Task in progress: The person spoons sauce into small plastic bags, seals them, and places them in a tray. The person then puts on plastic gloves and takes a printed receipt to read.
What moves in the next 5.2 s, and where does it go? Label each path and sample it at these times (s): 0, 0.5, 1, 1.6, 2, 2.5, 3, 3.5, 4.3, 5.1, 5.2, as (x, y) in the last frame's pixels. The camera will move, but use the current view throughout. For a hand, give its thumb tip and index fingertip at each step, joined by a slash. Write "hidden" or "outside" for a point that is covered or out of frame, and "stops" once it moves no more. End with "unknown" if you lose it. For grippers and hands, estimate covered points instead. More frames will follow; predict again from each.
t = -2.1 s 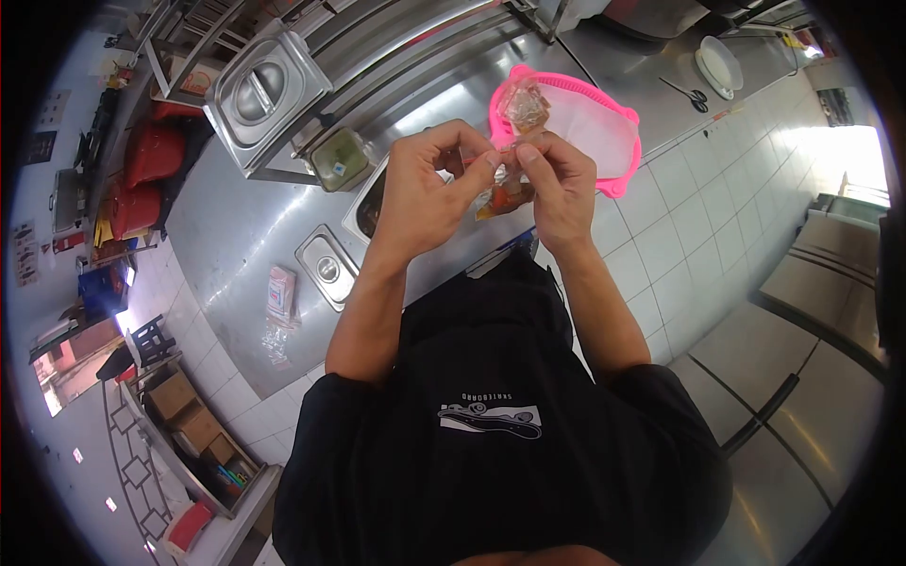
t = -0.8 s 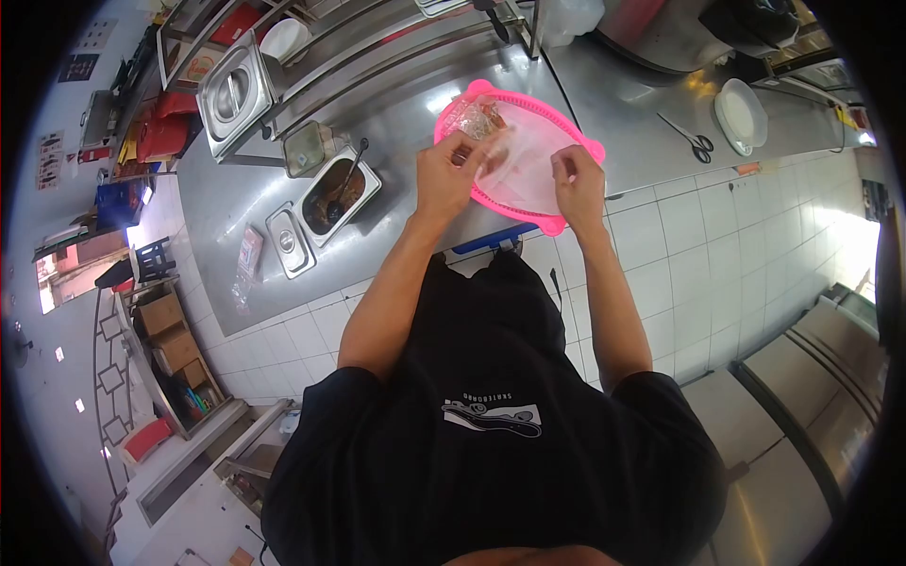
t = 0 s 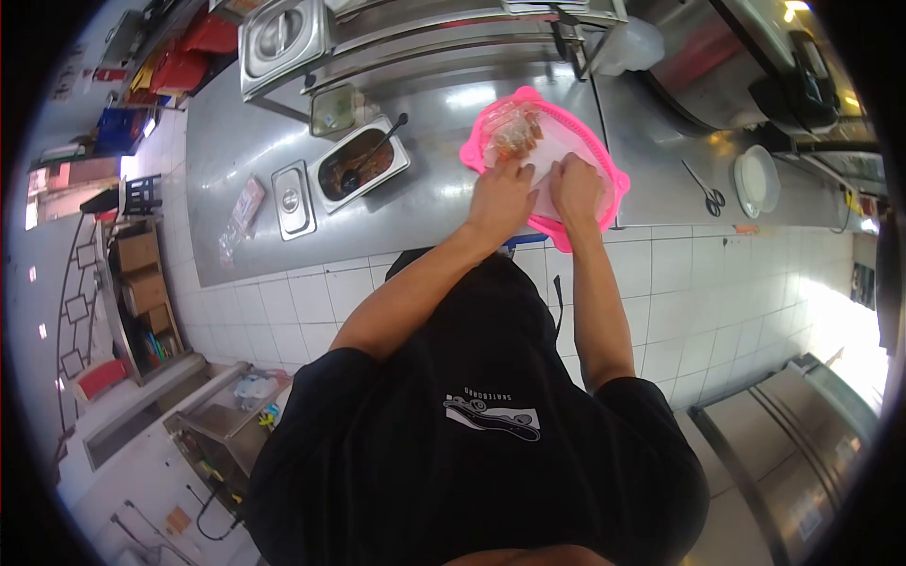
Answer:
small clear zip bag: (229, 239) (229, 239) (229, 239) (220, 252) (219, 252) (248, 214) (257, 217) (257, 218) (265, 206) (263, 184) (267, 185)
white paper tray liner: (552, 158) (559, 169) (555, 165) (525, 174) stops
left hand: (535, 191)/(528, 168) (538, 203)/(525, 177) (526, 199)/(522, 182) (215, 244)/(203, 250) (209, 245)/(208, 244) (217, 229)/(223, 232) (234, 215)/(234, 216) (231, 215)/(235, 218) (231, 203)/(231, 203) (231, 189)/(232, 192) (234, 188)/(234, 192)
right hand: (555, 160)/(565, 166) (574, 201)/(588, 178) (578, 193)/(577, 163) (413, 160)/(416, 131) (239, 233)/(231, 218) (227, 212)/(233, 186) (227, 213)/(242, 215) (232, 206)/(235, 217) (242, 200)/(244, 209) (242, 193)/(250, 194) (252, 185)/(258, 188)

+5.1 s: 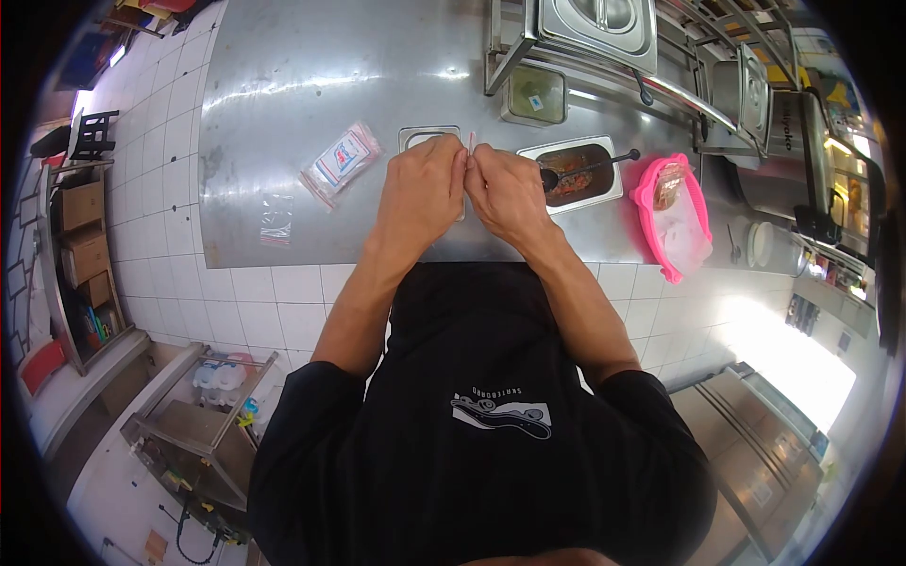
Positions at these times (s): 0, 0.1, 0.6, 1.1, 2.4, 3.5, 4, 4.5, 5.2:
small clear zip bag: (469, 153) (465, 154) (493, 162) (496, 189) (514, 178) (479, 171) (508, 183) (510, 191) (501, 183)
black long-handled spoon: (587, 167) (587, 167) (587, 167) hidden (574, 185) (584, 184) (575, 182) (573, 190) (577, 196)
left hand: (463, 148)/(455, 153) (451, 146)/(444, 150) (475, 169)/(474, 155) (502, 183)/(500, 172) (520, 178)/(528, 158) (492, 175)/(497, 143) (526, 179)/(532, 153) (527, 185)/(532, 159) (517, 179)/(518, 153)
right hand: (467, 159)/(482, 167) (477, 152)/(490, 161) (513, 148)/(512, 128) (526, 185)/(530, 173) (593, 178)/(592, 176) (594, 191)/(593, 186) (586, 181)/(585, 177) (586, 184)/(578, 183) (608, 198)/(595, 195)

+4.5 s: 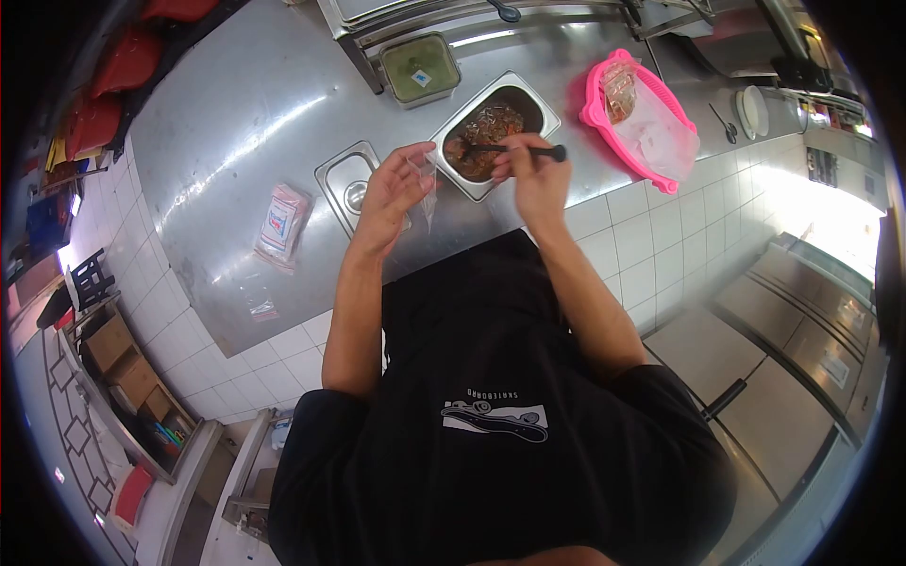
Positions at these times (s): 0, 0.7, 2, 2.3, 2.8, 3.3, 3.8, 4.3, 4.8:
small clear zip bag: (422, 190) (409, 186) (438, 152) (468, 142) (493, 132) (489, 129) (496, 126) (504, 128) (495, 129)
black long-handled spoon: (501, 149) (514, 152) (561, 129) (578, 118) (581, 102) (532, 120) (533, 147) (568, 141) (631, 86)
left hand: (434, 177)/(433, 143) (419, 176)/(417, 144) (454, 163)/(446, 106) (480, 154)/(474, 89) (512, 147)/(493, 74) (508, 138)/(485, 77) (512, 131)/(491, 70) (522, 131)/(502, 75) (514, 139)/(493, 82)
right hand: (506, 139)/(498, 141) (541, 140)/(526, 143) (601, 119)/(583, 119) (611, 94)/(592, 101) (586, 76)/(588, 84) (530, 96)/(539, 95) (532, 133)/(528, 136) (563, 125)/(571, 126) (675, 55)/(654, 64)

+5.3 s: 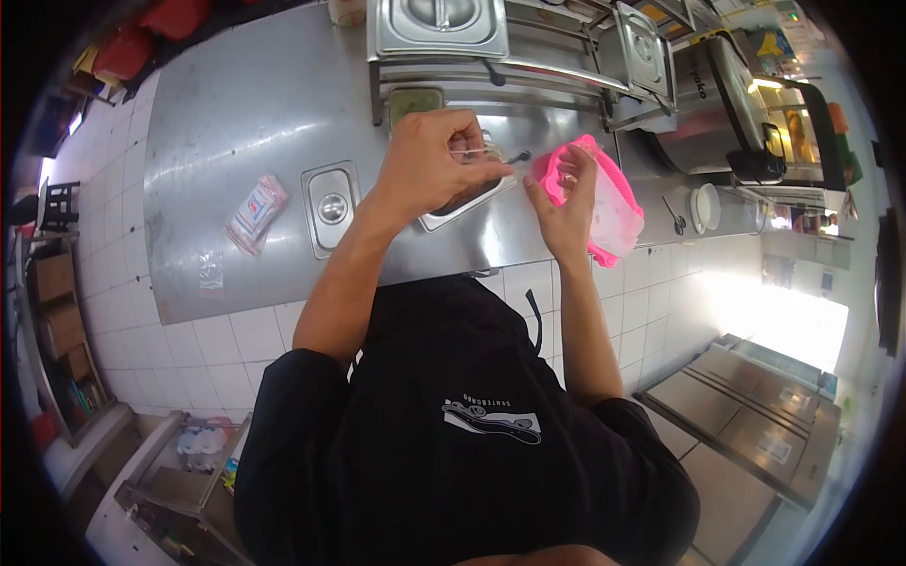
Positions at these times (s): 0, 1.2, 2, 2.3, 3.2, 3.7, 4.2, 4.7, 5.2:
small clear zip bag: (474, 163) (623, 208) (602, 219) (594, 221) (577, 191) stops
small clear zip bag: (211, 273) (211, 273) (211, 273) (211, 273) (211, 273) (211, 273) (211, 273) (212, 276) (265, 246)
left hand: (505, 166)/(470, 147) (672, 198)/(666, 198) (648, 209)/(641, 207) (640, 209)/(632, 208) (588, 185)/(584, 170) (603, 235)/(610, 209) (362, 201)/(349, 170) (212, 278)/(201, 277) (257, 254)/(252, 222)
right hand: (528, 173)/(573, 144) (681, 207)/(671, 204) (656, 217)/(653, 217) (647, 219)/(647, 218) (656, 225)/(657, 227) (626, 237)/(628, 249) (636, 221)/(657, 241) (395, 166)/(409, 152) (284, 231)/(283, 223)

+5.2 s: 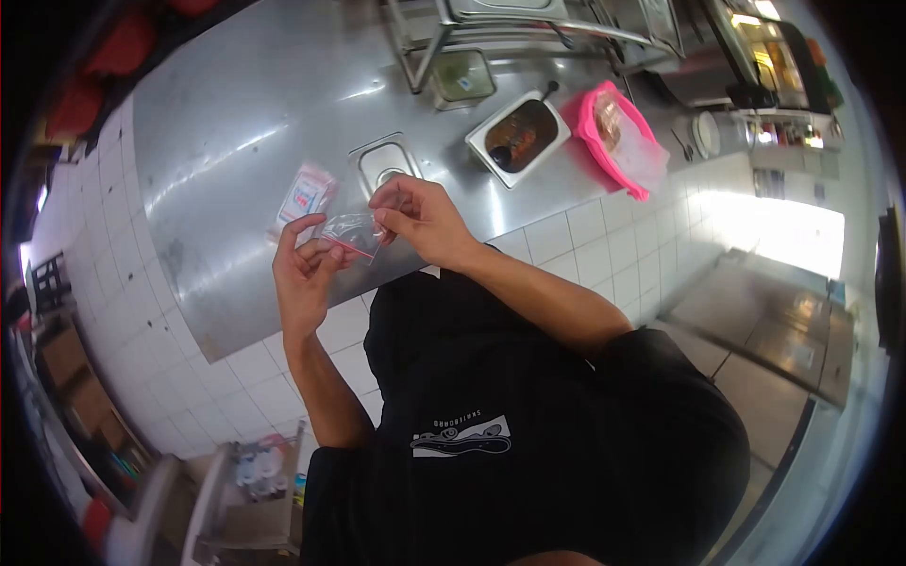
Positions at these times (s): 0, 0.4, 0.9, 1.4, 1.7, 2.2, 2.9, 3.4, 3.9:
small clear zip bag: (348, 233) (433, 222) (534, 207) (611, 183) (588, 196) (610, 205) (585, 183) (559, 196) (543, 156)
left hand: (345, 243)/(324, 210) (445, 209)/(436, 173) (549, 200)/(552, 172) (621, 182)/(615, 187) (587, 197)/(582, 198) (607, 211)/(604, 201) (594, 179)/(588, 173) (583, 162)/(574, 174) (556, 139)/(557, 141)
right hand: (376, 210)/(372, 203) (438, 232)/(447, 225) (545, 212)/(539, 216) (614, 192)/(615, 196) (599, 194)/(601, 195) (626, 189)/(623, 178) (598, 173)/(604, 166) (582, 179)/(588, 173) (560, 151)/(557, 140)

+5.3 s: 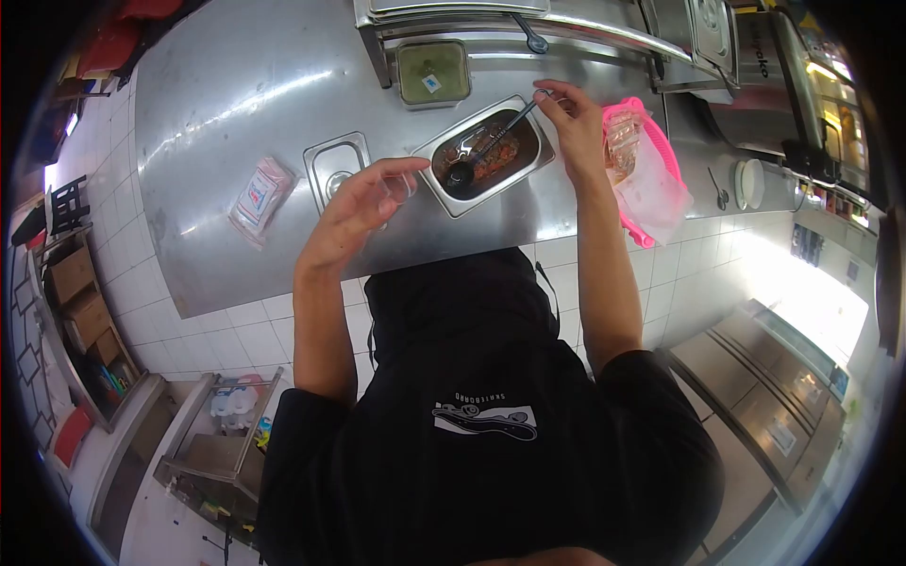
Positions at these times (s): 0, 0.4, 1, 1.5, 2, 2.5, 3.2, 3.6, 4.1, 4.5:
small clear zip bag: (392, 194) (387, 179) (386, 171) (391, 165) (384, 171) (384, 163) (375, 168) (370, 171) (373, 173) (431, 158)
black long-handled spoon: (498, 137) (496, 136) (486, 167) (497, 170) (498, 156) (477, 179) (492, 172) (501, 172) (520, 170) (550, 161)
left hand: (395, 201)/(424, 168) (388, 177)/(411, 143) (399, 163)/(403, 119) (399, 162)/(406, 123) (389, 163)/(390, 128) (392, 155)/(395, 123) unknown
right hand: (533, 98)/(542, 81) (523, 93)/(539, 77) (505, 156)/(497, 157) (515, 165)/(511, 163) (503, 172)/(505, 163) (485, 184)/(487, 180) (520, 171)/(510, 167) (542, 173)/(528, 169) (565, 175)/(547, 169) (603, 162)/(582, 157)

